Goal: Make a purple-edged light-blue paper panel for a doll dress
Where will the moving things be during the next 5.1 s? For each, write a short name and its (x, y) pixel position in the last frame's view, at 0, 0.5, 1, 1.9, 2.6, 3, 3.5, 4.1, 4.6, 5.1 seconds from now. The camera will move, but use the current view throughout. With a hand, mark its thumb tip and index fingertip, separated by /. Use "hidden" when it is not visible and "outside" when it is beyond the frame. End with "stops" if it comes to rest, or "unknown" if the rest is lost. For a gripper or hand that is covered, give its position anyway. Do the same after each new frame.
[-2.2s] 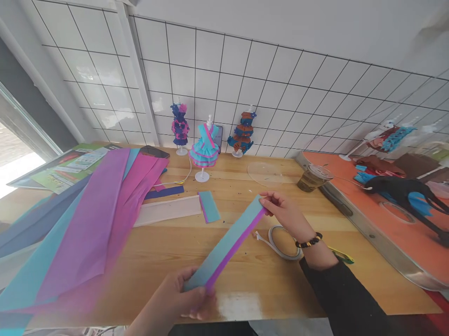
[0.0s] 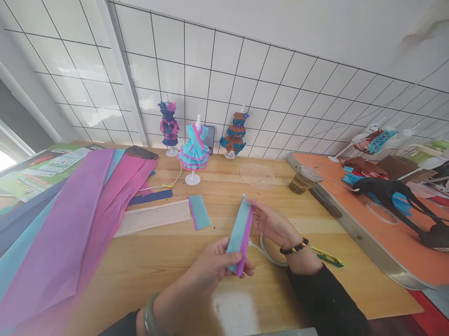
long light-blue paper strip with purple edge: (241, 233) (235, 225) (229, 220) (230, 220) (224, 216) (224, 220) (212, 229) stops
yellow and black thread snips: (327, 258) (327, 258) (324, 258) (319, 259) (252, 283) (241, 285) (244, 280) (246, 276) (247, 273) (247, 272)
left hand: (245, 254)/(245, 251) (244, 250)/(243, 247) (240, 243)/(241, 243) (242, 249)/(241, 236) (238, 240)/(233, 223) (241, 245)/(239, 235) (243, 243)/(244, 249) (244, 249)/(242, 260) (244, 248)/(239, 272) (245, 248)/(241, 272)
right hand: (254, 201)/(244, 201) (236, 183)/(230, 178) (243, 172)/(242, 164) (326, 268)/(319, 261) (252, 265)/(240, 271) (249, 266)/(230, 279) unknown

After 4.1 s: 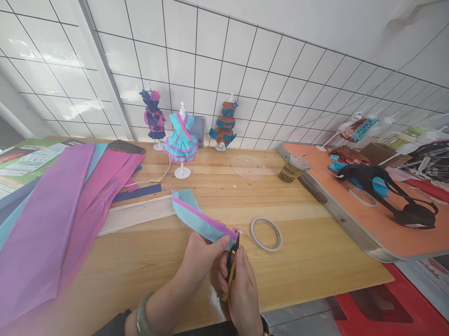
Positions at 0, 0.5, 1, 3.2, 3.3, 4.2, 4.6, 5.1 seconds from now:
long light-blue paper strip with purple edge: (201, 221) (201, 221) (201, 222) hidden (294, 246) (244, 156) (241, 180) (245, 163)
yellow and black thread snips: (232, 264) (232, 262) (232, 260) hidden (440, 263) (299, 96) (319, 126) (264, 118)
left hand: (232, 238)/(231, 249) (232, 237)/(228, 261) (233, 238)/(230, 260) (205, 214)/(206, 209) (205, 214)/(205, 210) (202, 210)/(202, 205) (211, 211)/(220, 222) (217, 215)/(214, 236)

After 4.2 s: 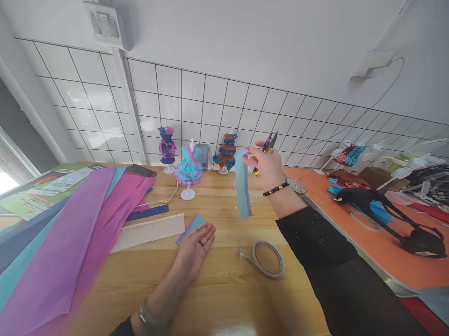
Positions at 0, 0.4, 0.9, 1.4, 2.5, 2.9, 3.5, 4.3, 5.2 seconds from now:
long light-blue paper strip with purple edge: (242, 181) (239, 202) (244, 186) (229, 211) (228, 229) (227, 229) (224, 231) stops
yellow and black thread snips: (267, 149) (272, 172) (253, 156) (264, 232) (245, 303) (242, 297) (246, 291) (244, 287) (244, 288)
left hand: (206, 230)/(206, 225) (214, 230)/(222, 242) (219, 234)/(217, 256) (211, 229)/(229, 249) (232, 254)/(232, 245) (235, 255)/(232, 245) (233, 254)/(230, 248) (235, 273)/(240, 277) (236, 271)/(240, 277)
right hand: (249, 148)/(259, 145) (252, 172)/(260, 169) (240, 154)/(247, 155) (245, 229)/(250, 231) (248, 280)/(229, 292) (246, 276)/(230, 283) (252, 274)/(233, 278) (249, 277)/(239, 295) (249, 277)/(242, 303)

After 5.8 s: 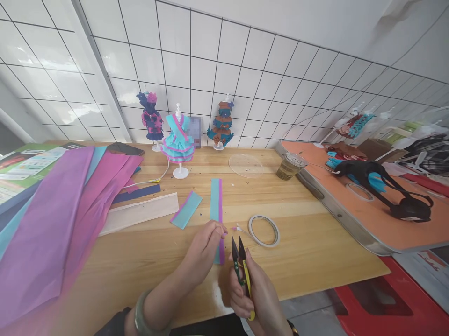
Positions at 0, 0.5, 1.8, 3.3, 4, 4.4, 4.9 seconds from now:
yellow and black thread snips: (241, 267) (243, 269) (254, 248) (244, 249) (258, 217) (239, 224) (247, 216)
left hand: (221, 228)/(228, 237) (237, 246)/(239, 256) (234, 242)/(235, 253) (229, 237)/(229, 255) (211, 217)/(214, 240) (203, 213)/(208, 232) (218, 223)/(219, 233)
right hand: (247, 250)/(228, 264) (244, 252)/(228, 266) (241, 245)/(238, 250) (232, 249)/(232, 256) (249, 220)/(249, 225) (236, 227)/(235, 232) (235, 223)/(237, 223)

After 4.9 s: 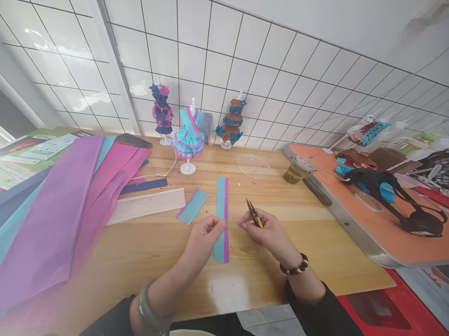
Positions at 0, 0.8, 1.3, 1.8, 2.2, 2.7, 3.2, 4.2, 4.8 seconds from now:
yellow and black thread snips: (255, 217) (259, 218) (276, 214) (275, 236) (279, 238) (314, 232) (267, 230) (251, 238) (255, 238)
roll of white double-sided tape: hidden (248, 238) (248, 236) (254, 234) (262, 233) (290, 231) stops
left hand: (226, 221)/(226, 231) (234, 238)/(236, 212) (237, 237)/(235, 212) (236, 237)/(233, 210) (234, 238)/(234, 211) (231, 234)/(232, 210) (241, 238)/(245, 232) (237, 234)/(243, 241) (239, 233)/(242, 241)
right hand: (243, 223)/(244, 223) (241, 226)/(245, 222) (256, 217)/(260, 213) (263, 236)/(265, 239) (269, 239)/(269, 242) (299, 233)/(299, 232) (255, 233)/(253, 241) (240, 235)/(234, 231) (240, 238)/(235, 229)

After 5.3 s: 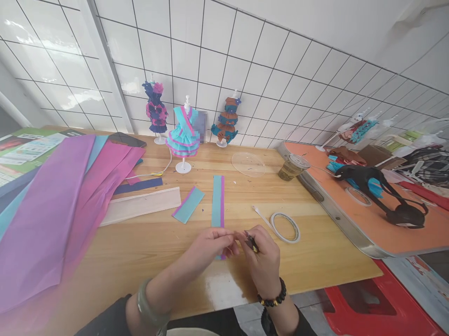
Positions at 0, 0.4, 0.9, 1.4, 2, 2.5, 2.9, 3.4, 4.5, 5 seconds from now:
yellow and black thread snips: (251, 243) (249, 237) (270, 217) (278, 178) (245, 232) (215, 267) (251, 248) (264, 258) (243, 265) (242, 265)
left hand: (238, 239)/(241, 252) (226, 229)/(241, 233) (228, 225)/(235, 225) (219, 219)/(219, 211) (212, 213)/(210, 204) (202, 209)/(198, 200) (225, 218)/(221, 228) (236, 235)/(235, 237) (235, 233)/(233, 219) (239, 239)/(236, 228)
right hand: (241, 235)/(241, 243) (241, 232)/(233, 229) (254, 217)/(254, 212) (272, 186)/(273, 186) (241, 237)/(237, 232) (226, 264)/(217, 265) (249, 251)/(241, 244) (249, 254)/(249, 254) (247, 250)/(232, 258) (245, 247)/(233, 262)

